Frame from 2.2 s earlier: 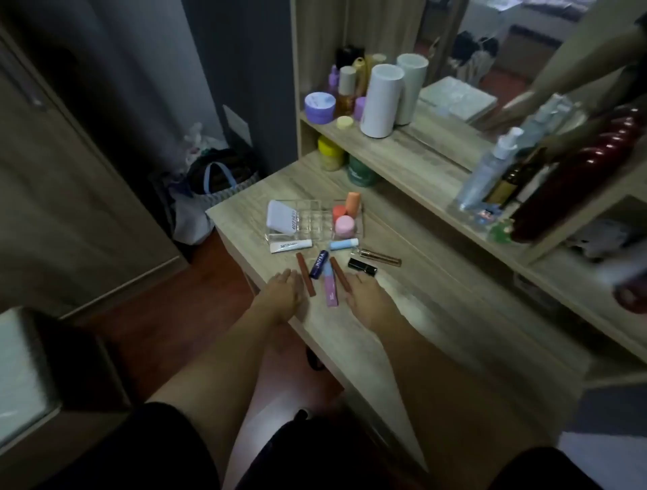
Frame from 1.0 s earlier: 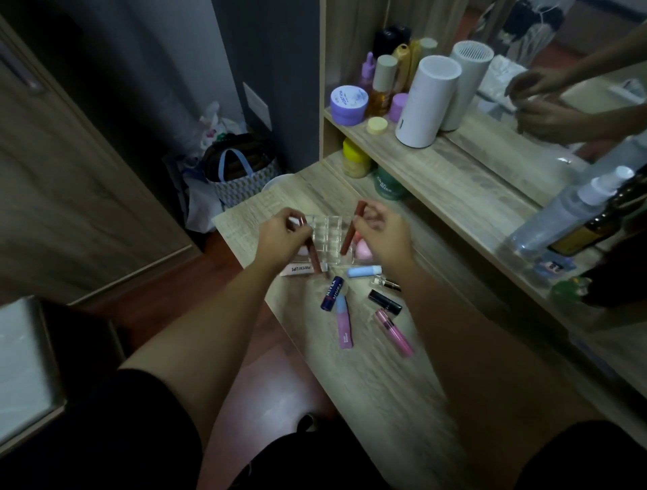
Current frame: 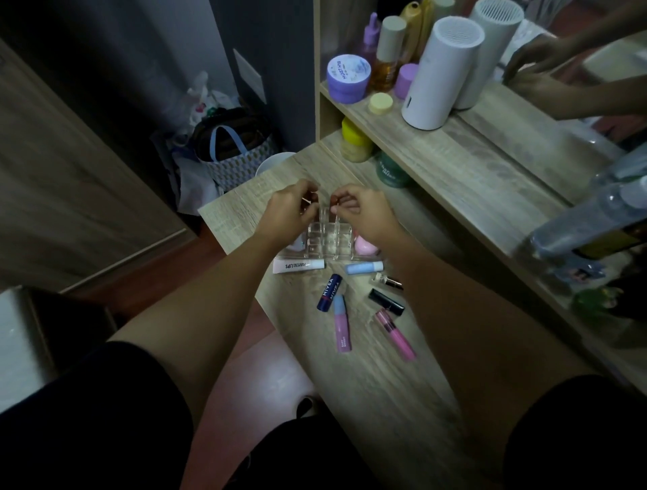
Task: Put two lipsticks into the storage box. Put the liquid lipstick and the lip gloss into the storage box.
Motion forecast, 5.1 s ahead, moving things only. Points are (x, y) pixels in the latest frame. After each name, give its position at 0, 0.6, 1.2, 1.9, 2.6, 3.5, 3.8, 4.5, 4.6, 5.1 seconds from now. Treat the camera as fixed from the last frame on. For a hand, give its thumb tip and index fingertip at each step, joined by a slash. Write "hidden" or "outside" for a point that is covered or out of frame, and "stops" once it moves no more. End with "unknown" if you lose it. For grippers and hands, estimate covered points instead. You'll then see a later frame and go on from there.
pink liquid lipstick with blue cap: (341, 323) (341, 323) (341, 323) (341, 317) (322, 260) (307, 224) (314, 223) stops
bronze lip gloss with clear cap: (389, 281) (389, 281) (389, 281) (393, 282) (377, 231) (354, 209) (348, 210) stops
bright pink lip gloss: (395, 334) (395, 334) (395, 334) (395, 334) (395, 334) (395, 334) (395, 334) (395, 334) (395, 334) (378, 325)
left hand: (314, 204)/(314, 189) (316, 207)/(315, 192) (318, 207)/(316, 188) (353, 331)/(350, 316) (330, 265)/(315, 235) (310, 226)/(304, 210) (316, 226)/(311, 217) (307, 237)/(298, 229) (294, 253)/(290, 249) (285, 284)/(280, 269)
right hand: (334, 210)/(333, 200) (334, 210)/(333, 195) (340, 212)/(342, 190) (399, 290)/(400, 279) (376, 229)/(382, 209) (355, 216)/(355, 201) (350, 213)/(352, 198) (364, 239)/(369, 229) (370, 263)/(375, 258) (376, 327)/(377, 316)

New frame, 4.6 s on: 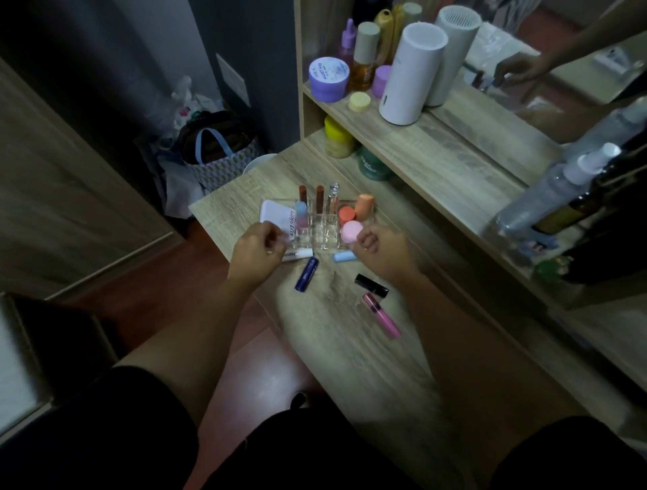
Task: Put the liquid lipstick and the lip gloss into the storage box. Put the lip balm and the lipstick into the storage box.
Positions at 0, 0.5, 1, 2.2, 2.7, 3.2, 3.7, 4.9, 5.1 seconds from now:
white lip balm squeeze tube: (297, 255) (292, 259) (295, 263) (313, 219) (314, 216) stops
bright pink lip gloss: (381, 315) (365, 307) (348, 279) (338, 211) (337, 215) stops
dark blue Nivea lip balm: (306, 274) (306, 274) (306, 274) (306, 274) (306, 274) (306, 274) (342, 291) (289, 225) (294, 230)
light blue lip balm: (346, 257) (346, 257) (346, 257) (346, 257) (346, 257) (346, 257) (349, 255) (321, 226) (320, 232)
left hand: (284, 242)/(279, 238) (276, 273)/(270, 259) (275, 266)/(275, 260) (313, 202)/(318, 196) (319, 207)/(318, 203) (317, 203)/(313, 198) (341, 296)/(346, 287) (296, 234)/(288, 225) (297, 236)/(292, 228)
right hand: (355, 249)/(359, 244) (362, 308)/(363, 298) (344, 275)/(342, 265) (342, 215)/(344, 199) (341, 219)/(343, 205) (338, 218)/(340, 200) (366, 259)/(356, 252) (320, 235)/(324, 223) (321, 241)/(322, 230)

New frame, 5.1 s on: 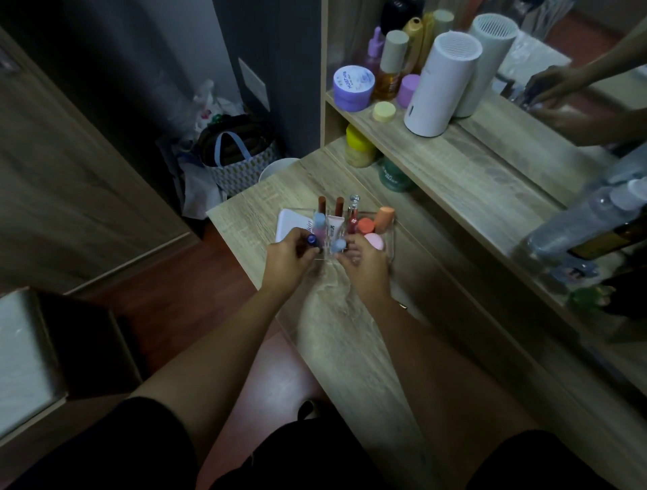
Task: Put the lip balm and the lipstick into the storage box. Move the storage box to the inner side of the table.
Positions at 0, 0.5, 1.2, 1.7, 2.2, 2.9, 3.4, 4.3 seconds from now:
slim reddish-brown lipstick: (321, 205) (321, 205) (321, 205) (321, 205) (321, 205) (321, 205) (322, 205) (381, 238)
slim reddish-brown lipstick: (339, 206) (339, 206) (339, 206) (339, 206) (339, 206) (339, 206) (339, 206) (399, 245)
pink liquid lipstick with blue cap: (319, 224) (319, 224) (319, 224) (319, 224) (319, 224) (319, 224) (319, 224) (371, 254)
bronze lip gloss with clear cap: (353, 207) (353, 207) (353, 207) (353, 207) (353, 207) (353, 207) (352, 207) (419, 255)
white lip balm squeeze tube: (336, 226) (336, 226) (336, 226) (336, 226) (336, 226) (336, 226) (335, 224) (389, 261)
bright pink lip gloss: (352, 225) (352, 225) (352, 225) (352, 225) (352, 225) (352, 225) (352, 226) (404, 268)
dark blue Nivea lip balm: (311, 241) (319, 242) (319, 243) (319, 243) (319, 243) (319, 243) (319, 243) (364, 275)
light blue lip balm: (339, 245) (334, 244) (334, 244) (334, 244) (334, 244) (334, 244) (334, 244) (380, 280)
black lipstick: (401, 306) (401, 306) (381, 290) (357, 237) (352, 245) (350, 244) (349, 244) (396, 288)
clear cosmetics storage box: (335, 236) (335, 236) (335, 236) (335, 236) (335, 236) (335, 235) (334, 236) (384, 274)
left hand: (315, 248)/(310, 239) (319, 249)/(316, 238) (334, 308)/(328, 281) (335, 307)/(329, 280) (335, 306)/(329, 279) (280, 271)/(274, 260) (292, 248)/(287, 226) (339, 272)/(337, 243)
right hand: (339, 254)/(340, 243) (347, 254)/(344, 250) (371, 285)/(375, 273) (359, 243)/(366, 225) (353, 251)/(357, 234) (359, 259)/(377, 238) (358, 264)/(392, 225) (401, 310)/(450, 275)

